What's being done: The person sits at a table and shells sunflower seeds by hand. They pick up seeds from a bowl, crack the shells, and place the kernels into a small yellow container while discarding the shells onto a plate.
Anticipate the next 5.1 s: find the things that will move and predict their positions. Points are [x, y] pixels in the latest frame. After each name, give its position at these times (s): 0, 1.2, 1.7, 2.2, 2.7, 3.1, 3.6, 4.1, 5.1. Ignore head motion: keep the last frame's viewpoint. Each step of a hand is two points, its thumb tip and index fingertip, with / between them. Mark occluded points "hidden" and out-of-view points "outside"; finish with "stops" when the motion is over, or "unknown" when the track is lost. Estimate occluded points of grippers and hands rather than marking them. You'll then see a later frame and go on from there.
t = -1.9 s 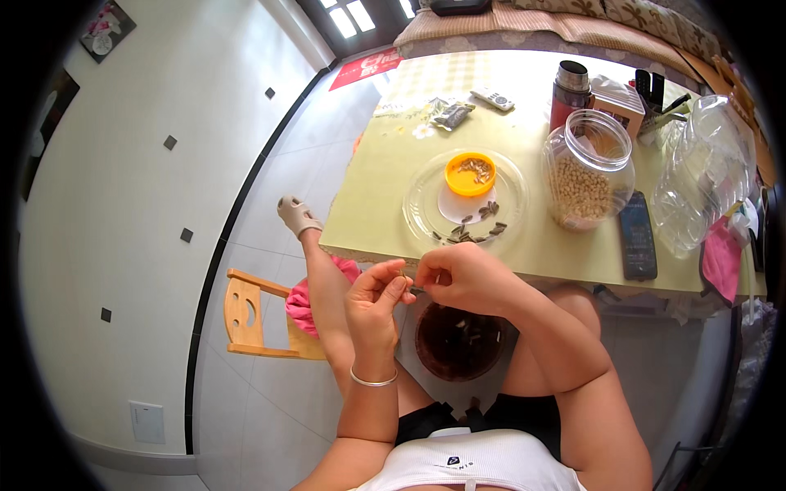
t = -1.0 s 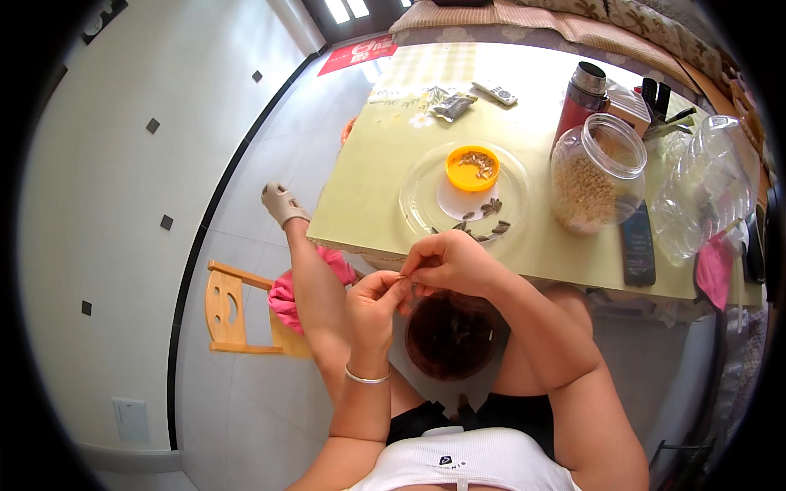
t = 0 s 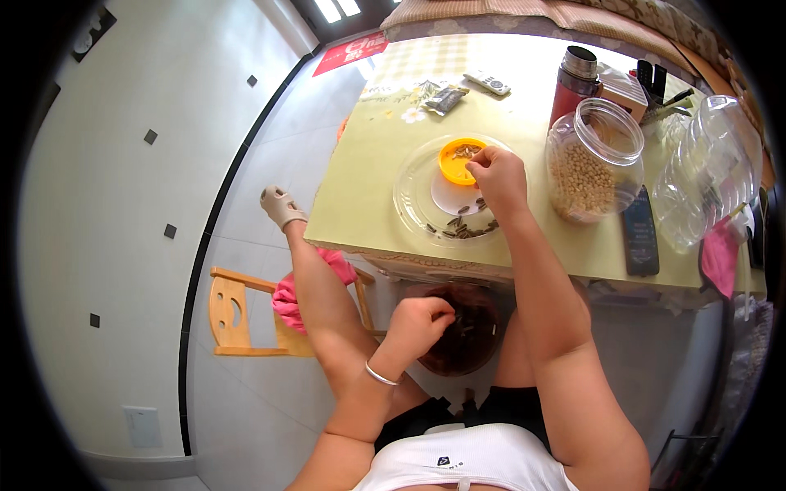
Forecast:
sunflower seed: hidden [434, 208] [431, 217] [430, 222] [428, 228] [426, 232] hidden hidden hidden
left hand: [449, 318]/[448, 313] [429, 213]/[430, 200] [433, 225]/[431, 214] [429, 229]/[429, 213] [424, 230]/[422, 217] [421, 235]/[423, 225] [428, 335]/[434, 330] [445, 153]/[443, 152] [435, 209]/[440, 200]
right hand: [472, 167]/[474, 163] [435, 212]/[433, 216] [429, 218]/[437, 221] [435, 221]/[440, 220] [433, 226]/[436, 224] [430, 229]/[433, 232] [460, 303]/[455, 300] [487, 174]/[481, 173] [444, 208]/[443, 211]

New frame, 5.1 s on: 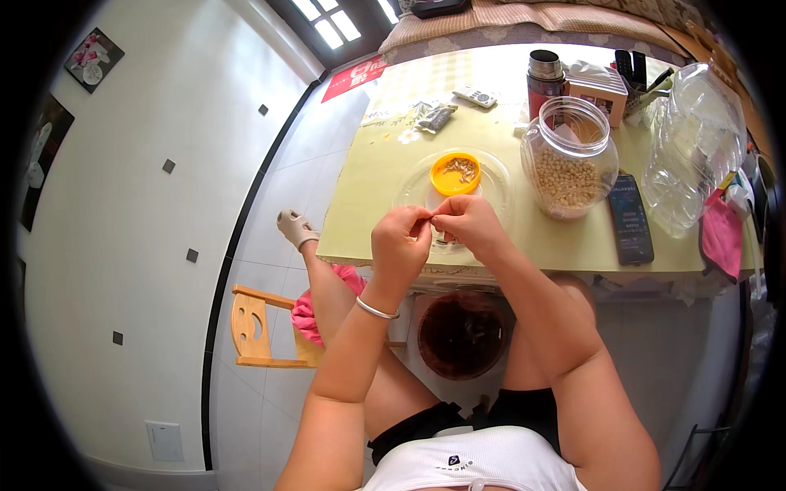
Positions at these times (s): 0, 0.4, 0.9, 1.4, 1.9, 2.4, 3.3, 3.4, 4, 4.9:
sunflower seed: [431, 217] [432, 218] [431, 221] [430, 217] [437, 173] hidden hidden hidden hidden hidden
sunflower seed: hidden hidden hidden hidden hidden hidden [446, 203] [444, 204] [438, 213] [434, 218]
left hand: [425, 220]/[429, 211] [431, 227]/[434, 218] [429, 227]/[430, 213] [421, 218]/[422, 210] [433, 166]/[437, 159] [434, 270]/[438, 273] [437, 209]/[442, 200] [436, 209]/[441, 201] [435, 222]/[436, 211] [427, 222]/[430, 210]
right hand: [434, 218]/[434, 221] [431, 220]/[437, 222] [438, 218]/[439, 219] [437, 214]/[440, 214] [438, 296]/[434, 298] [467, 195]/[467, 204] [447, 207]/[449, 211] [445, 208]/[447, 212] [437, 217]/[441, 218] [439, 218]/[442, 219]

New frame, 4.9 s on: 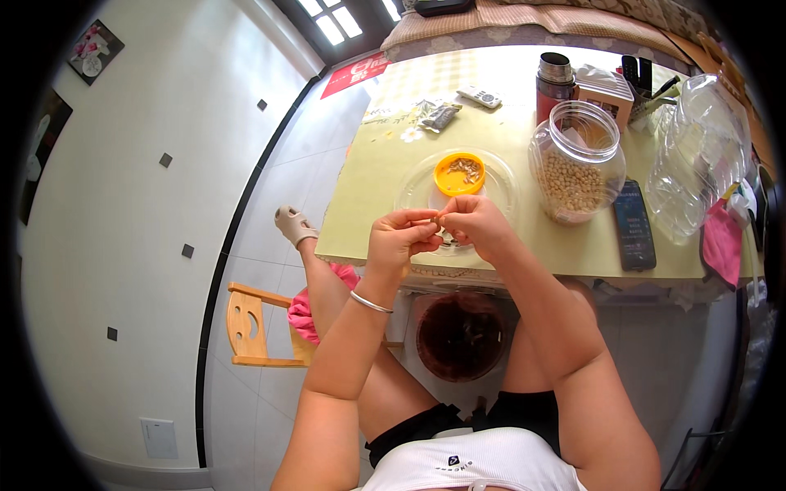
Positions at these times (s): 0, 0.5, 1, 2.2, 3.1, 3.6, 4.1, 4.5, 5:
sunflower seed: [437, 220] [421, 221] hidden hidden hidden hidden hidden hidden hidden
sunflower seed: hidden hidden hidden [445, 208] [438, 218] [438, 225] stops
left hand: [430, 223]/[434, 211] [415, 222]/[418, 214] [430, 312]/[434, 307] [443, 215]/[443, 203] [436, 226]/[438, 217] [436, 229]/[436, 219] [431, 228]/[431, 219] [429, 230]/[428, 226] [418, 216]/[418, 216]
right hand: [443, 220]/[446, 220] [444, 278]/[439, 280] [459, 214]/[456, 217] [452, 215]/[447, 216] [438, 223]/[444, 225] [442, 226]/[446, 226] [440, 226]/[444, 225] [433, 233]/[440, 232] [440, 236]/[441, 230]

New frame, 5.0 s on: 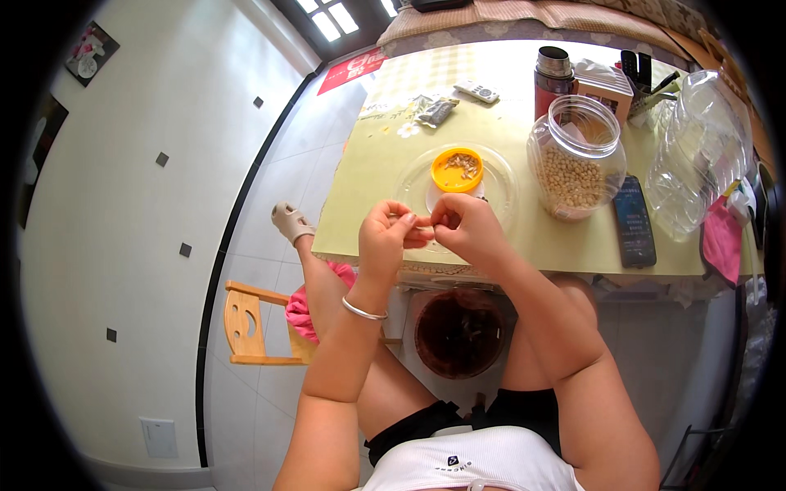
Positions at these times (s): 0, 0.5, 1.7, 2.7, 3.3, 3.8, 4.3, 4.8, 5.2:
sunflower seed: [429, 223] [437, 167] hidden hidden hidden hidden hidden hidden hidden
sunflower seed: hidden hidden [439, 205] [438, 212] [429, 216] [465, 180] hidden hidden hidden
left hand: [414, 213]/[414, 213] [434, 169]/[434, 167] [436, 214]/[439, 204] [430, 215]/[432, 204] [425, 211]/[425, 211] [437, 172]/[440, 173] [438, 226]/[444, 225] [424, 301]/[432, 299] [480, 219]/[476, 216]
right hand: [437, 233]/[438, 227] [441, 314]/[436, 311] [440, 207]/[442, 211] [443, 212]/[445, 211] [434, 218]/[429, 215] [474, 180]/[472, 177] [456, 202]/[456, 207] [453, 281]/[451, 282] [476, 182]/[470, 184]

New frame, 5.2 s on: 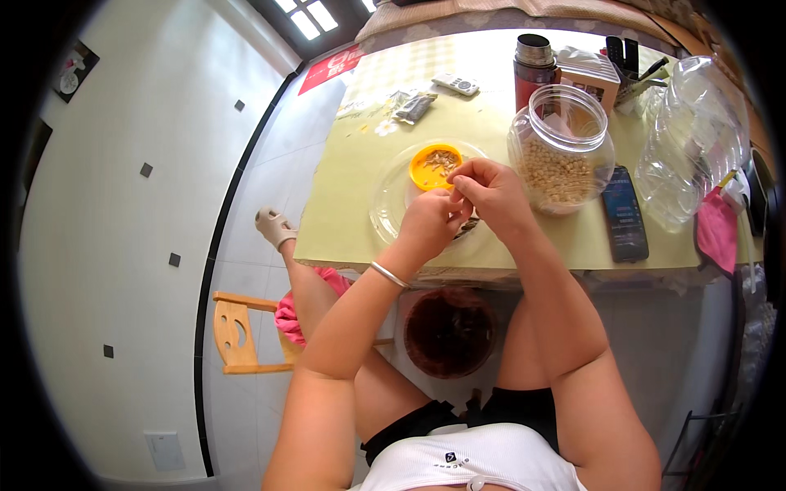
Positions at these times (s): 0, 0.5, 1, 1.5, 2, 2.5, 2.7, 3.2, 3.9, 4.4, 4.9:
sunflower seed: hidden [451, 208] [435, 202] [431, 200] [427, 208] [426, 211] [425, 210] [420, 165] hidden hidden hidden
left hand: [464, 217]/[460, 214] [450, 209]/[444, 206] [423, 217]/[417, 209] [427, 210]/[428, 197] [427, 214]/[429, 203] [416, 213]/[418, 204] [417, 212]/[420, 203] [415, 166]/[418, 159] [406, 307]/[412, 307] [450, 206]/[451, 202] [434, 195]/[436, 182]
right hand: [458, 180]/[452, 182] [462, 182]/[455, 181] [439, 201]/[440, 202] [432, 202]/[436, 208] [429, 207]/[432, 210] [428, 209]/[431, 208] [429, 207]/[431, 207] [447, 194]/[446, 193] [442, 289]/[439, 293] [462, 178]/[453, 177] [446, 195]/[447, 197]

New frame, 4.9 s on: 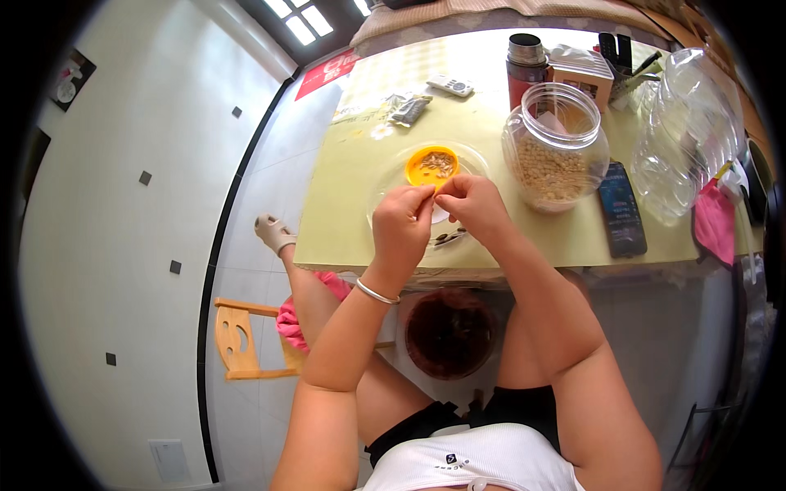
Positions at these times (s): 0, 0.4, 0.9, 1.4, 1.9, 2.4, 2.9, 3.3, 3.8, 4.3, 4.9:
sunflower seed: [435, 194] [420, 206] [424, 210] [420, 214] [423, 208] hidden hidden hidden hidden hidden hidden
sunflower seed: hidden hidden hidden hidden hidden hidden hidden [444, 234] [418, 209] [418, 207] [419, 214]
left hand: [429, 198]/[430, 185] [418, 214]/[418, 206] [419, 217]/[422, 203] [413, 215]/[412, 207] [411, 201]/[414, 199] [411, 190]/[415, 188] [417, 251]/[418, 246] [437, 235]/[441, 226] [413, 210]/[413, 202] [412, 217]/[413, 207] [416, 221]/[415, 212]
right hand: [440, 197]/[441, 199] [419, 208]/[423, 212] [428, 211]/[430, 211] [425, 212]/[425, 210] [431, 203]/[429, 203] [424, 290]/[424, 293] [447, 193]/[443, 194] [448, 192]/[441, 190] [423, 214]/[421, 217] [419, 209]/[420, 211] [419, 214]/[423, 217]

